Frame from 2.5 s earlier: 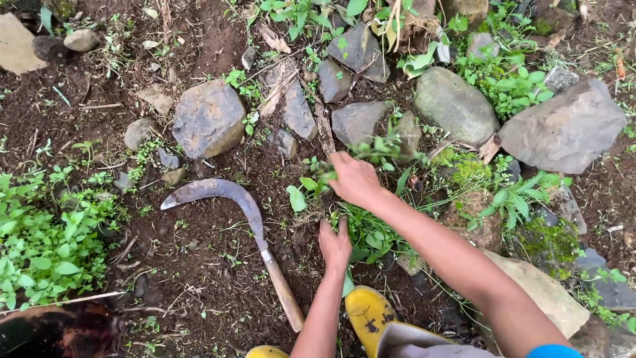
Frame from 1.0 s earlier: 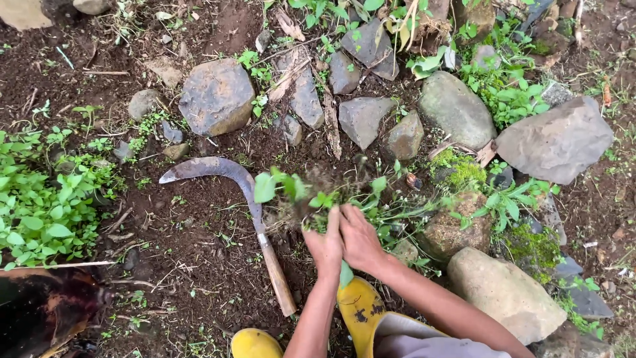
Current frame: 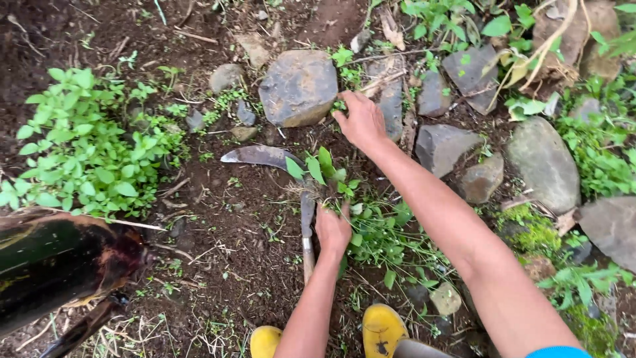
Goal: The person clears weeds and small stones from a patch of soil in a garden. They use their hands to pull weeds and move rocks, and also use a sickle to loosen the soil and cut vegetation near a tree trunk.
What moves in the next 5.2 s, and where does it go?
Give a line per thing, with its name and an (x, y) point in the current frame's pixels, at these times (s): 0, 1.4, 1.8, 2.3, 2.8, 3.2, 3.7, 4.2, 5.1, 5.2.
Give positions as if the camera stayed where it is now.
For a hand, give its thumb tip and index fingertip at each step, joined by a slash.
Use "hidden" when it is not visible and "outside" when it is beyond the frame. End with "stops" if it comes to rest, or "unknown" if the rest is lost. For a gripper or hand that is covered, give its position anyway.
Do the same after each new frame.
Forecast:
small green weed sprig: (343, 58) (343, 58) (340, 57) (347, 116) (346, 111) (336, 115) (425, 76) (416, 82) (399, 103) (409, 124)
dry brown stalk with bark: (382, 81) (382, 81) (382, 81) (382, 81) (382, 81) (382, 81) (382, 81) (384, 88) (376, 88) (370, 90)
left hand: (352, 211)/(337, 209) (352, 201)/(340, 210) (351, 205)/(337, 204) (353, 204)/(336, 208) (353, 204)/(339, 216) (352, 205)/(341, 218) stops
right hand: (338, 115)/(340, 101) (353, 80)/(352, 79) (337, 66)/(343, 65) (339, 125)/(349, 116) (346, 124)/(346, 122) (345, 119)/(344, 116) (415, 82)/(433, 71) (407, 93)/(418, 90) (400, 113)/(398, 111) (408, 133)/(408, 129)

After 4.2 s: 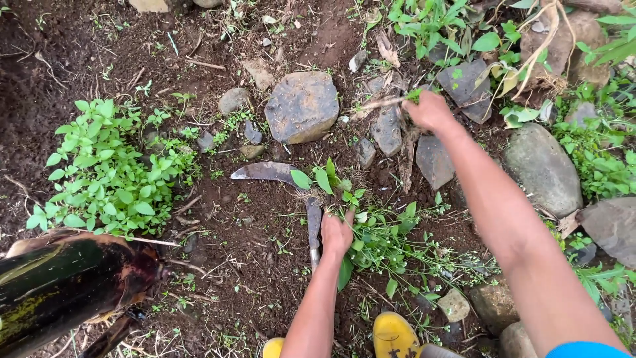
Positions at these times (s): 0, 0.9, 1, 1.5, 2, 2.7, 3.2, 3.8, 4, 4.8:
small green weed sprig: (413, 95) (398, 116) (408, 135) (398, 173) (366, 120) (367, 112) (380, 124) (386, 97) (378, 77) (348, 161)
dry brown stalk with bark: (383, 102) (374, 105) (367, 107) (360, 111) (360, 111) (347, 82) (356, 100) (366, 67) (354, 85) (309, 154)
right hand: (405, 106)/(416, 102) (398, 125)/(397, 123) (408, 143)/(408, 140) (400, 179)/(409, 174) (366, 134)/(358, 92) (361, 118)/(366, 109) (373, 131)/(377, 129) (381, 95)/(389, 83) (368, 82)/(383, 55) (345, 160)/(341, 146)

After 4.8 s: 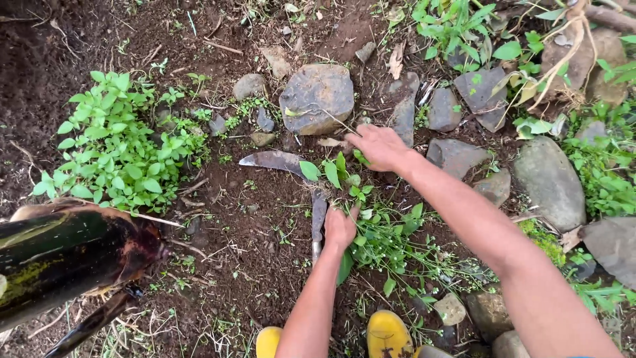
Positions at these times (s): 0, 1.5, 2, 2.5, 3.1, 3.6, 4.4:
bunch of leafy weeds with roots: (368, 213) (368, 222) (372, 272) (368, 271) (366, 271) (360, 268) (376, 269)
small green weed sprig: (361, 157) (371, 173) (357, 254) hidden hidden hidden hidden
dry brown stalk with bark: (335, 141) (351, 216) (332, 296) (331, 294) (329, 295) (328, 293) (356, 289)
left hand: (364, 213)/(352, 229) (361, 218)/(356, 226) (366, 263)/(370, 277) (376, 244)/(357, 258) (366, 251)/(351, 266) (364, 260)/(353, 271) (374, 258)/(345, 266)
right hand: (358, 156)/(355, 142) (364, 183)/(367, 161) (351, 248)/(363, 239) (366, 278)/(365, 247) (381, 252)/(376, 234) (347, 194)/(364, 182) (418, 233)/(420, 233)

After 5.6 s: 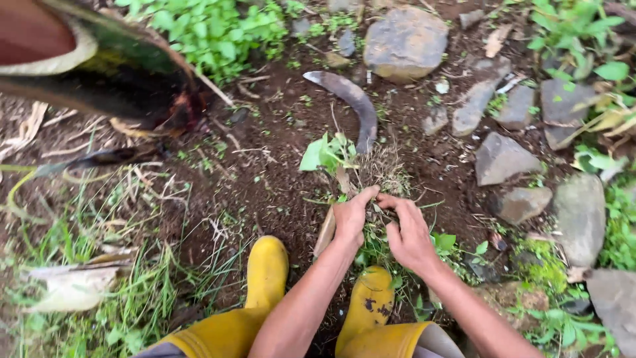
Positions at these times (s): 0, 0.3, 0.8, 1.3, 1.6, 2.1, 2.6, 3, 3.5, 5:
curved sickle with wooden handle: (366, 137) (366, 137) (366, 137) (366, 137) (366, 137) (366, 137) (366, 137) (360, 151) (360, 157) (365, 81)
bunch of leafy weeds with roots: (368, 199) (327, 174) (274, 189) (179, 237) (141, 281) (60, 353) outside outside hidden hidden
dry brown stalk with bark: (344, 181) (310, 156) hidden hidden hidden hidden hidden hidden hidden hidden
left hand: (376, 191)/(358, 202) (344, 163)/(309, 175) (290, 186)/(266, 194) (186, 251)/(167, 254) (144, 295)/(138, 308) (66, 338)/outside (96, 252)/(83, 256) (218, 207)/(215, 210) (291, 192)/(290, 192) (254, 185)/(258, 188)
right hand: (394, 225)/(379, 204) (366, 201)/(354, 188) (327, 190)/(322, 176) (265, 213)/(260, 201) (226, 219)/(218, 210) (226, 217)/(220, 206) (306, 208)/(309, 207) (321, 220)/(336, 218) (323, 219)/(338, 223) (324, 152)/(325, 159)

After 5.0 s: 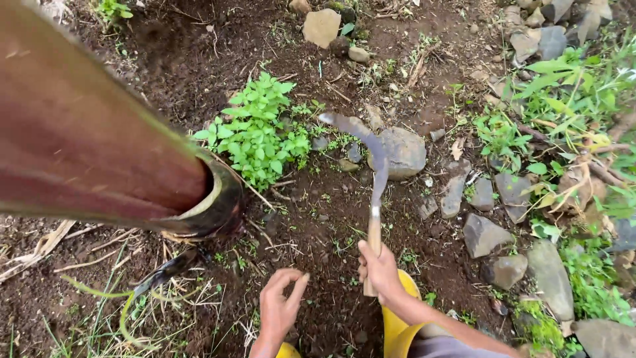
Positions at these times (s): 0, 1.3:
curved sickle with wooden handle: (379, 184) (366, 184)
left hand: (305, 279)/(305, 281) (335, 277)/(334, 288)

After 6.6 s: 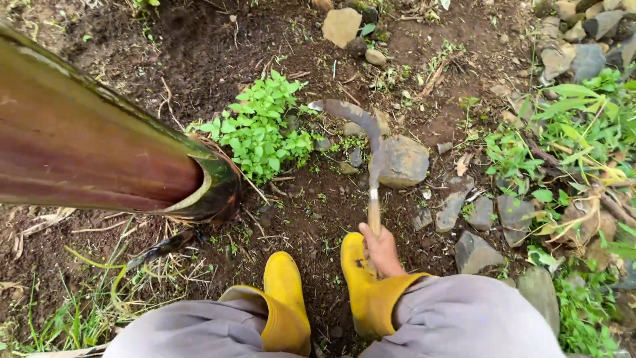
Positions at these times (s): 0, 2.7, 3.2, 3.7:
curved sickle with wooden handle: (375, 171) (362, 180) (360, 172) (350, 179)
right hand: (362, 225)/(365, 238) (349, 222)/(353, 230) (351, 222)/(352, 227) (354, 237)/(356, 243)

